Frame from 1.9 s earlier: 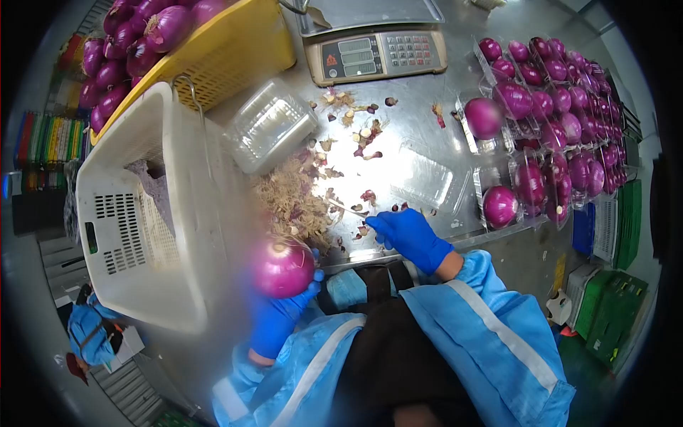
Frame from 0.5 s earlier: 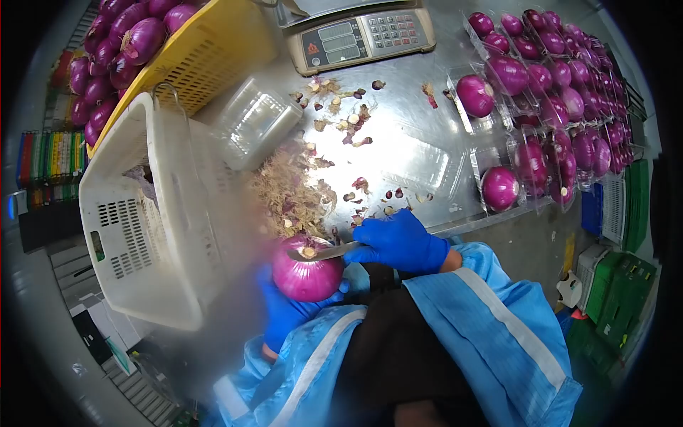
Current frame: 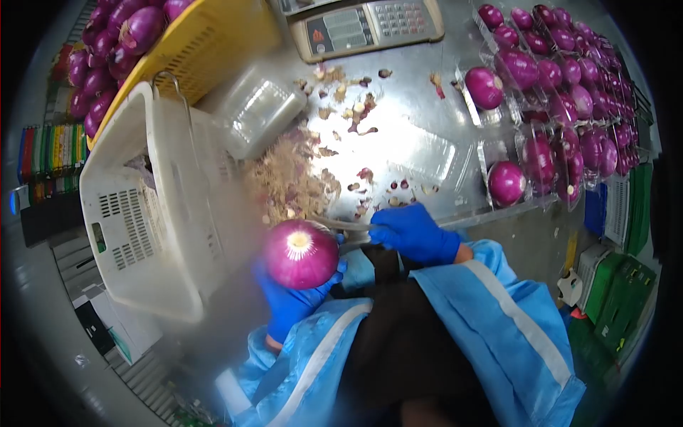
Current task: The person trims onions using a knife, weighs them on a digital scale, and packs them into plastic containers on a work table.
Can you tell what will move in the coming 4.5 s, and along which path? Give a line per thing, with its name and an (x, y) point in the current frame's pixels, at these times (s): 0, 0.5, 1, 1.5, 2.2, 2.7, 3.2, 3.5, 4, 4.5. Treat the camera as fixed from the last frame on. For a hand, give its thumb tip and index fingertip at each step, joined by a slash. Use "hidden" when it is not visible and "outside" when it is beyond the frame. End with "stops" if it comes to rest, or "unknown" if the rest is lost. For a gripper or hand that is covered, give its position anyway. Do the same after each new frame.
curved knife: (350, 225) (455, 164) (470, 177) (467, 174) (463, 164) (458, 169) (486, 169) (499, 172) (497, 191) (437, 222)
large red onion: (301, 254) (365, 12) outside outside (439, 150) (427, 133) outside (516, 34) (524, 17) (524, 17)
clear plastic tray: (423, 153) (423, 153) (423, 153) (423, 153) (423, 153) (416, 152) outside (511, 38) (529, 27) (529, 27)
left hand: (276, 264)/(308, 233) (391, 26)/outside outside outside (416, 183)/(408, 154) (404, 165)/(403, 161) outside (497, 22)/(496, 25) (439, 19)/(429, 15) (266, 131)/(257, 125)
right hand: (369, 237)/(380, 237) (444, 179)/(446, 166) (467, 193)/(482, 174) (461, 186)/(469, 177) (454, 183)/(451, 181) (445, 181)/(453, 161) (482, 185)/(483, 163) (502, 183)/(497, 166) (493, 193)/(487, 176) (430, 228)/(425, 214)

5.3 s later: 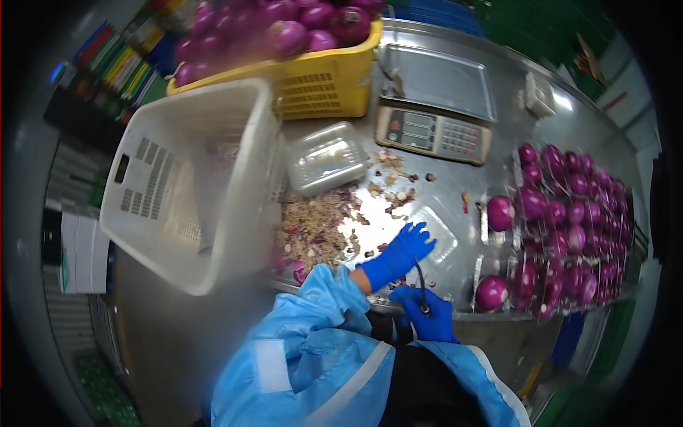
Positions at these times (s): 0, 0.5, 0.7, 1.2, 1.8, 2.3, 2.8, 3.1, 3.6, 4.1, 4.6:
curved knife: (422, 283) (396, 254) (365, 249) (336, 239) (330, 257) (341, 264) (362, 266) (338, 297) (374, 257) (347, 299) (357, 276)
large red onion: hidden (255, 200) (255, 200) (255, 200) (255, 200) (255, 213) (258, 243) (331, 298) (317, 276) (331, 293) (305, 288)
gray felt cloth: (217, 192) (217, 192) (228, 201) (222, 199) (223, 198) (202, 184) stops
left hand: (422, 254)/(432, 241) (202, 182)/(219, 154) (214, 171)/(230, 150) (196, 167)/(208, 160) (210, 194)/(213, 183) (257, 187)/(263, 183) (249, 281)/(258, 191) (331, 335)/(344, 265) (294, 257)/(331, 253) (362, 309)/(357, 290) (297, 284)/(312, 271)
right hand: (406, 300)/(403, 292) (368, 270)/(365, 264) (341, 268)/(339, 260) (320, 262)/(319, 253) (323, 261)/(321, 251) (333, 273)/(335, 260) (366, 287)/(367, 261) (359, 309)/(380, 296) (383, 279)/(387, 278) (362, 312)/(375, 294) (369, 289)/(377, 288)

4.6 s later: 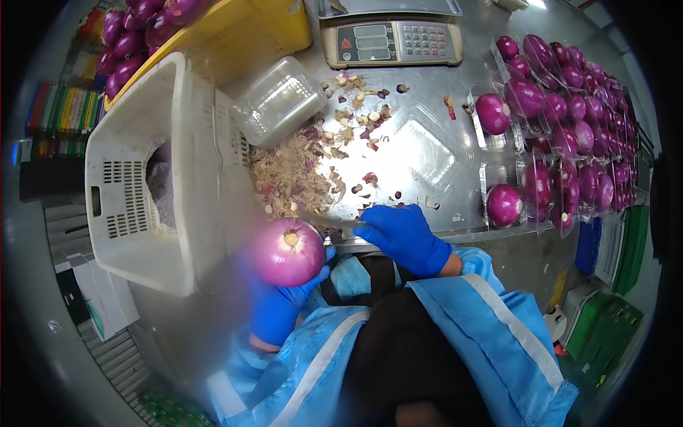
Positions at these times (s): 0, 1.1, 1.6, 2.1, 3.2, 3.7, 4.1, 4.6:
curved knife: (339, 223) (399, 192) (412, 178) (425, 190) (453, 202) (458, 174) (451, 184) (550, 217)
large red onion: (287, 252) (402, 14) outside outside outside (427, 145) (401, 145) (502, 138)
clear plastic tray: (423, 154) (423, 154) (423, 154) (423, 154) (423, 154) (423, 154) (423, 154) (534, 163)
left hand: (271, 253)/(290, 230) (414, 31)/outside outside outside (396, 1)/outside (427, 168)/(438, 119) (370, 143)/(373, 132) (487, 121)/(496, 109)
right hand: (355, 236)/(368, 230) (415, 210)/(404, 219) (423, 197)/(416, 207) (426, 209)/(425, 205) (456, 219)/(456, 219) (453, 187)/(461, 182) (444, 186)/(447, 187) (544, 212)/(542, 218)

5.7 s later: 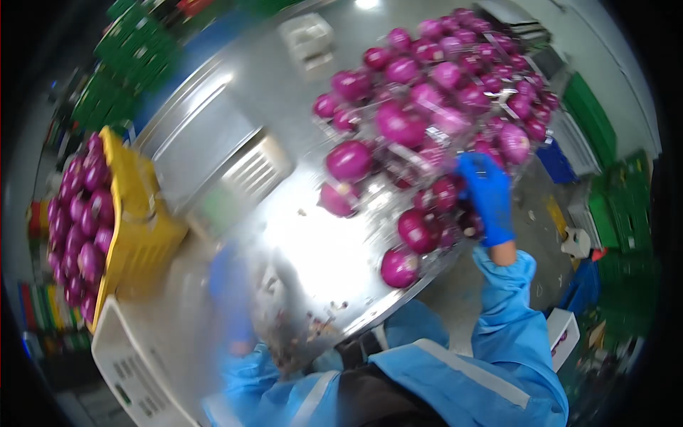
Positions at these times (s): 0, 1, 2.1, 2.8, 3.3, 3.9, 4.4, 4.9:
curved knife: hidden (295, 356) (258, 330) (242, 355) (237, 363) (211, 407) (232, 409) (240, 404)
small dark red onion: hidden hidden (176, 343) (176, 343) (181, 346) (180, 415) (228, 411) (241, 404)
clear plastic tray: hidden (188, 291) (308, 275) stops
gray felt cloth: hidden (153, 375) (153, 375) (171, 363) (150, 383) stops
left hand: (240, 261)/(230, 243) (199, 319)/(190, 312) (165, 416)/(160, 406) (150, 366)/(145, 361) (179, 350)/(170, 334) outside/(177, 393) (212, 417)/(233, 392) (221, 400)/(232, 386)
right hand: (463, 162)/(464, 158) (310, 371)/(306, 356) (262, 351)/(262, 349) (245, 365)/(240, 359) (241, 370)/(235, 362) (221, 413)/(208, 395) (247, 409)/(243, 392) (254, 407)/(253, 389)

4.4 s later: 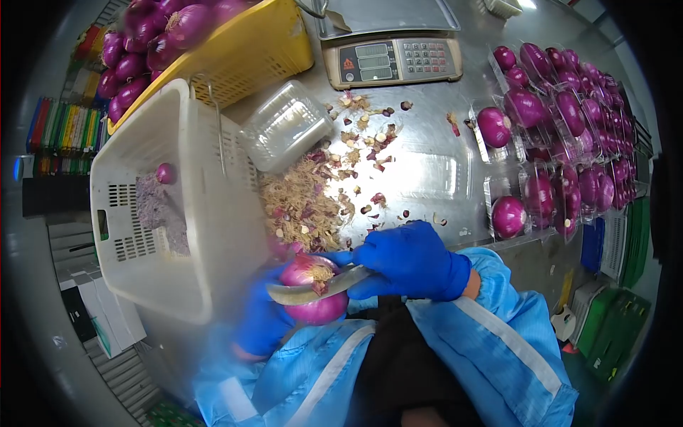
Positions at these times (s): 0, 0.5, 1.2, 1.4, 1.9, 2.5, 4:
curved knife: (323, 288) (332, 284) (369, 249) (359, 252) (362, 217) (369, 249) hidden
small dark red onion: (314, 290) (312, 285) (318, 291) (320, 281) (319, 271) (327, 271) (411, 11)
left hand: (307, 294)/(330, 262) (293, 270)/(313, 254) (301, 283)/(326, 257) (330, 301)/(311, 247) (312, 288)/(313, 239) (298, 268)/(335, 254) (177, 176)/(163, 166)
right hand: (354, 293)/(359, 265) (358, 293)/(366, 266) (387, 266)/(395, 253) (373, 268)/(370, 252) (372, 239)/(378, 218) (383, 267)/(395, 248) (404, 9)/outside

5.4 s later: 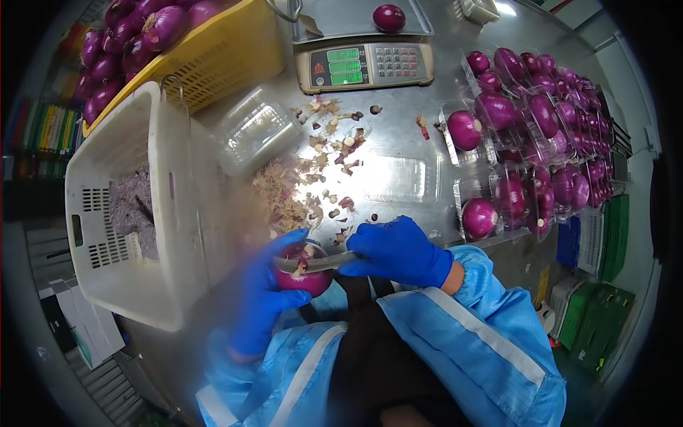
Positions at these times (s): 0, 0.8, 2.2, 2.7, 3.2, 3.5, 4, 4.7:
curved knife: (320, 263) (319, 237) (401, 172) (410, 152) (453, 71) (435, 22) outside (418, 166)
small dark red onion: (388, 18) (388, 18) (388, 18) (388, 18) (388, 18) (388, 18) (387, 17) (416, 179)
small red onion: (302, 271) (277, 259) (356, 52) (349, 14) (350, 12) (350, 12) (348, 14) (388, 175)
left hand: (311, 304)/(301, 233) (242, 256)/(282, 238) (373, 63)/(337, 34) (362, 26)/(334, 2) (339, 7)/outside (349, 8)/outside (355, 29)/outside (394, 193)/(390, 149)
right hand: (347, 275)/(358, 253) (331, 253)/(343, 239) (398, 198)/(383, 197) (408, 169)/(396, 171) (430, 84)/(432, 70) (409, 36)/(436, 20) (377, 19)/outside (410, 189)/(434, 155)

